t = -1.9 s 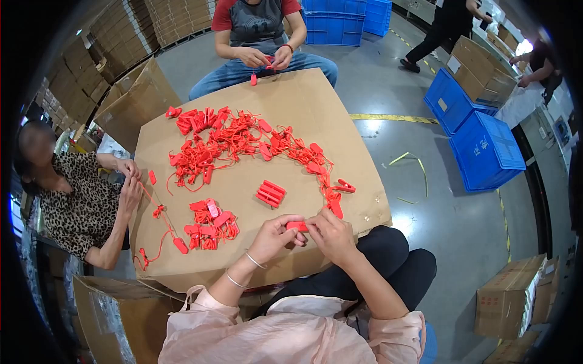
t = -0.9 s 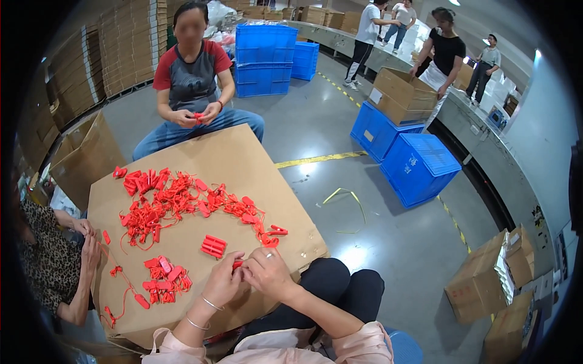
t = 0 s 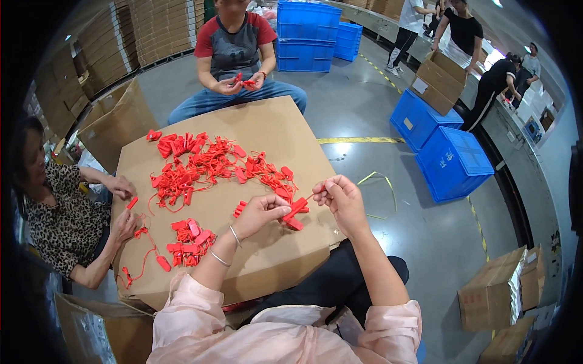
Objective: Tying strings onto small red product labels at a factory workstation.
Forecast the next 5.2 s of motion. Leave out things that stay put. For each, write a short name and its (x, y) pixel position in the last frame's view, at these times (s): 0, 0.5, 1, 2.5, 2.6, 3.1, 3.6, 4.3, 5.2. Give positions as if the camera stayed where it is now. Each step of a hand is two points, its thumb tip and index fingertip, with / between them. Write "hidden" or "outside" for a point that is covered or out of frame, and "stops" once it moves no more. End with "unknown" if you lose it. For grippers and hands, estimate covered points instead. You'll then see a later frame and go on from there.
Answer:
red label with string: (296, 207) (305, 210) (308, 214) (275, 234) (262, 242) (248, 267) (250, 276) (254, 277) (296, 234)
left hand: (288, 208)/(289, 210) (298, 211)/(295, 219) (308, 217)/(312, 223) (275, 237)/(277, 237) (262, 248)/(264, 247) (250, 265)/(250, 263) (250, 266)/(249, 267) (253, 262)/(257, 265) (292, 228)/(295, 234)
right hand: (328, 182)/(324, 185) (319, 222)/(313, 216) (311, 229)/(308, 228) (284, 243)/(284, 239) (271, 251)/(271, 247) (256, 262)/(255, 258) (257, 267)/(256, 264) (261, 261)/(260, 259) (306, 235)/(301, 230)

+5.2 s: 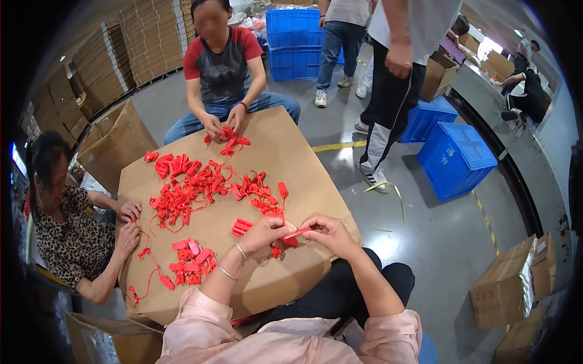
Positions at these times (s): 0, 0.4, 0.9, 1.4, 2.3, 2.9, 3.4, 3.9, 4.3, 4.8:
red label with string: (295, 234) (303, 221) (304, 209) (297, 191) (285, 179) (275, 185) (308, 242) (294, 188) (277, 186) (278, 245)
left hand: (292, 228)/(294, 234) (289, 218)/(292, 219) (294, 201)/(294, 200) (301, 201)/(302, 183) (288, 184)/(281, 183) (277, 187)/(277, 189) (308, 249)/(302, 240) (294, 196)/(295, 191) (274, 186)/(276, 187) (280, 250)/(281, 251)
right hand: (305, 234)/(301, 229) (317, 222)/(316, 219) (312, 209)/(312, 203) (308, 194)/(307, 187) (305, 201)/(306, 202) (310, 179)/(308, 182) (274, 204)/(273, 193) (305, 200)/(298, 196) (282, 247)/(275, 229) (308, 231)/(299, 224)

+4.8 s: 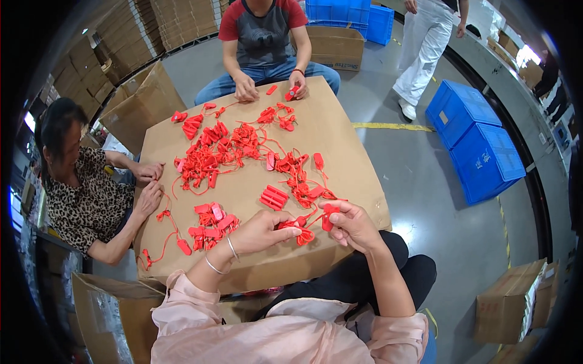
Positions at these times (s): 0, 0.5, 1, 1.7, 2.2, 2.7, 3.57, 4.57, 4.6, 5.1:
red label with string: (297, 227) (307, 231) (295, 247) (246, 209) hidden hidden hidden (242, 212) stops
blue plastic stool: (431, 348) (431, 348) (431, 348) (431, 348) (431, 348) (421, 326) (369, 153) (380, 154) stops
red string bundle with tag: (328, 192) (328, 192) (328, 192) (328, 192) (328, 192) (328, 192) (328, 192) (328, 198) (333, 201) (350, 190)
left hand: (298, 233)/(299, 233) (299, 237)/(296, 236) (293, 249)/(292, 247) (246, 213)/(247, 200) (283, 219)/(289, 218) (288, 219)/(292, 218) (287, 222)/(292, 218) (291, 233)/(293, 221) (295, 232)/(296, 219) (334, 210)/(338, 197)
right hand: (331, 215)/(321, 207) (316, 225)/(317, 215) (302, 243)/(304, 236) (302, 223)/(304, 220) (426, 320)/(444, 312) (422, 353)/(412, 348) (386, 157)/(396, 151) (323, 193)/(325, 193) (328, 187)/(329, 190) (363, 163)/(359, 167)

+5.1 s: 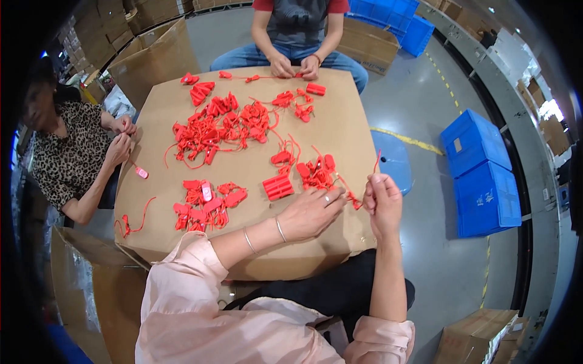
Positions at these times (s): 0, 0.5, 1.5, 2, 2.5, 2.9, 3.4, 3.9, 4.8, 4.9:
red label: hidden hidden (278, 191) (291, 212) (293, 211) (293, 214) (289, 211) (324, 192) (342, 199) (332, 202)
red string bundle with tag: (354, 200) (350, 187) (365, 197) hidden hidden hidden hidden hidden (301, 212) (298, 218)
left hand: (333, 217)/(340, 205) (281, 197)/(278, 191) (269, 189)/(268, 188) (279, 206)/(289, 204) (282, 204)/(291, 204) (284, 207)/(293, 206) (289, 213)/(295, 207) (313, 193)/(321, 184) (318, 187)/(318, 195) (316, 187)/(319, 195)
right hand: (376, 176)/(370, 179) (353, 183)/(348, 185) (372, 185)/(368, 178) (306, 215)/(305, 211) (308, 217)/(308, 214) (307, 218)/(306, 214) (294, 223)/(297, 217) (326, 210)/(338, 209) (362, 192)/(361, 188) (346, 204)/(345, 200)

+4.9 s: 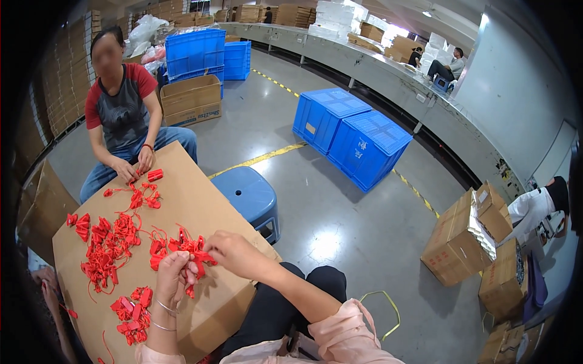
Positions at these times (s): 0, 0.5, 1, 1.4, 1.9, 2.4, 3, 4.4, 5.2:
red label: (202, 258) (204, 266) (189, 260) (190, 251) (196, 254) (199, 261) (203, 270) (194, 271) (200, 273)
red string bundle with tag: (191, 285) (209, 285) (204, 277) (198, 278) (197, 275) (202, 271) (197, 282) (188, 283) (198, 284)
left hand: (185, 254)/(191, 259) (202, 271)/(206, 269) (181, 254)/(189, 253) (184, 248)/(190, 251) (194, 253)/(198, 255) (195, 256)/(198, 254) (198, 263)/(199, 261) (183, 257)/(186, 258) (200, 273)/(203, 270)
right hand: (211, 252)/(209, 250) (204, 259)/(201, 259) (201, 253)/(199, 254) (200, 256)/(199, 252) (204, 257)/(202, 252) (205, 258)/(203, 253) (205, 259)/(202, 256) (202, 270)/(198, 266) (213, 251)/(210, 248)

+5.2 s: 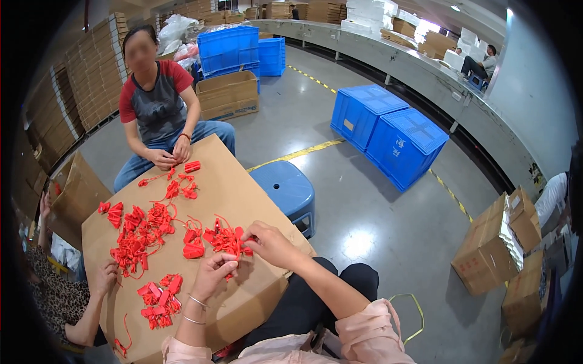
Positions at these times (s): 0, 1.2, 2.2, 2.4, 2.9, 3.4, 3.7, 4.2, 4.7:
red label: (233, 264) (238, 242) (240, 222) (235, 227) (230, 251) (231, 264) (228, 276) (174, 291) hidden
red string bundle with tag: (230, 274) (243, 249) (238, 237) (235, 242) (236, 254) (225, 263) (219, 275) (173, 302) hidden
left hand: (233, 264)/(236, 261) (236, 249)/(238, 239) (237, 224)/(237, 219) (231, 228)/(232, 223) (231, 258)/(230, 250) (223, 261)/(224, 257) (222, 277)/(222, 269) (171, 297)/(171, 294) (184, 286)/(180, 277)
right hand: (248, 243)/(245, 240) (245, 240)/(243, 234) (249, 253)/(245, 235) (248, 249)/(249, 240) (240, 234)/(244, 233) (234, 258)/(249, 260) (242, 249)/(242, 239) (245, 261)/(244, 262) (214, 275)/(205, 267)

